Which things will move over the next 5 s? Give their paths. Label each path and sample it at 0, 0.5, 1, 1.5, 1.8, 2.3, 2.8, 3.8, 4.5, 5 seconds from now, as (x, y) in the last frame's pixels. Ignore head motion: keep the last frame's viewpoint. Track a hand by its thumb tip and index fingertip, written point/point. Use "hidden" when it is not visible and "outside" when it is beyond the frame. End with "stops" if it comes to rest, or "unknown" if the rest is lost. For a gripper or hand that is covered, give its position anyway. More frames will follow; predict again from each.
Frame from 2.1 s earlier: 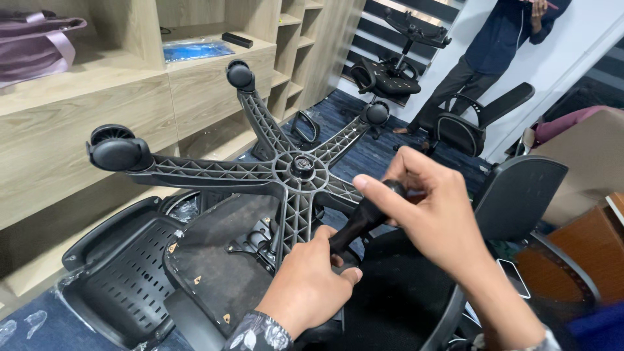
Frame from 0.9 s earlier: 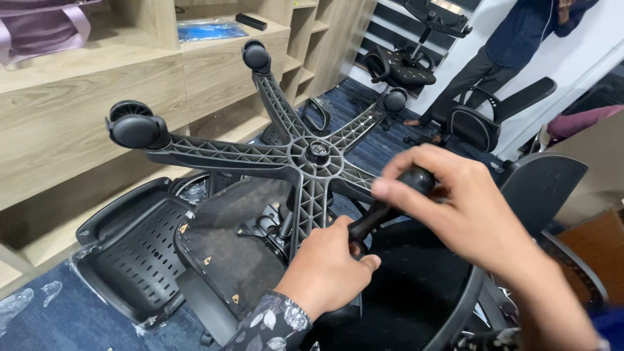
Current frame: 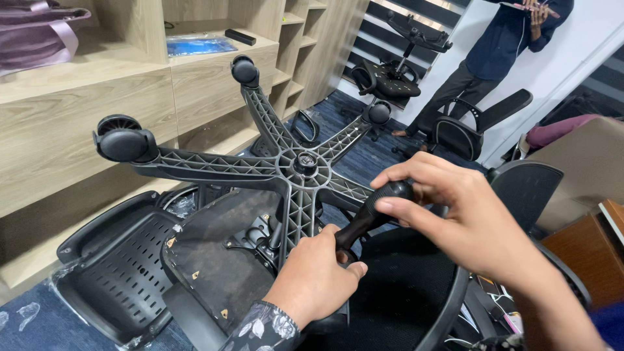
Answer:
right hand: (381, 203)/(378, 187) (392, 216)/(374, 196) (385, 230)/(378, 185) (359, 188)/(382, 192) (384, 220)/(371, 196) (355, 197)/(374, 192) (369, 187)/(393, 199) (362, 200)/(385, 191) (365, 195)/(383, 186) (385, 215)/(379, 185)

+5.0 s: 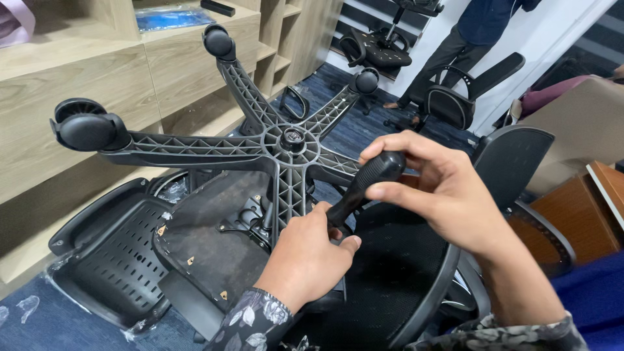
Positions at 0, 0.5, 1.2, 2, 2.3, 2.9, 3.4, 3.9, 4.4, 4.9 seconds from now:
black-handled screwdriver: (363, 189) (364, 188) (362, 187) (362, 199) (365, 200) (367, 204) (363, 196) (361, 212) (361, 198) (362, 205)
right hand: (374, 189)/(368, 158) (393, 191)/(363, 142) (366, 196)/(368, 141) (346, 193)/(369, 162) (394, 198)/(369, 167) (383, 222)/(355, 156) (372, 196)/(378, 177) (394, 232)/(376, 200) (347, 182)/(366, 171) (384, 210)/(359, 172)

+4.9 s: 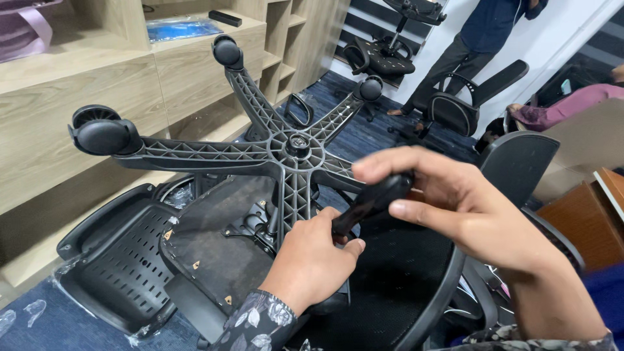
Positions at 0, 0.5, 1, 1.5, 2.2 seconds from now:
black-handled screwdriver: (370, 205) (373, 203) (370, 202) (369, 195) (370, 191)
left hand: (362, 243)/(341, 236) (364, 245)/(343, 239) (361, 244)/(340, 239) (364, 242)/(341, 229) (360, 235)/(341, 215)
right hand: (391, 209)/(367, 171) (360, 184)/(390, 186) (399, 199)/(376, 183) (364, 191)/(375, 177) (368, 175)/(394, 178)

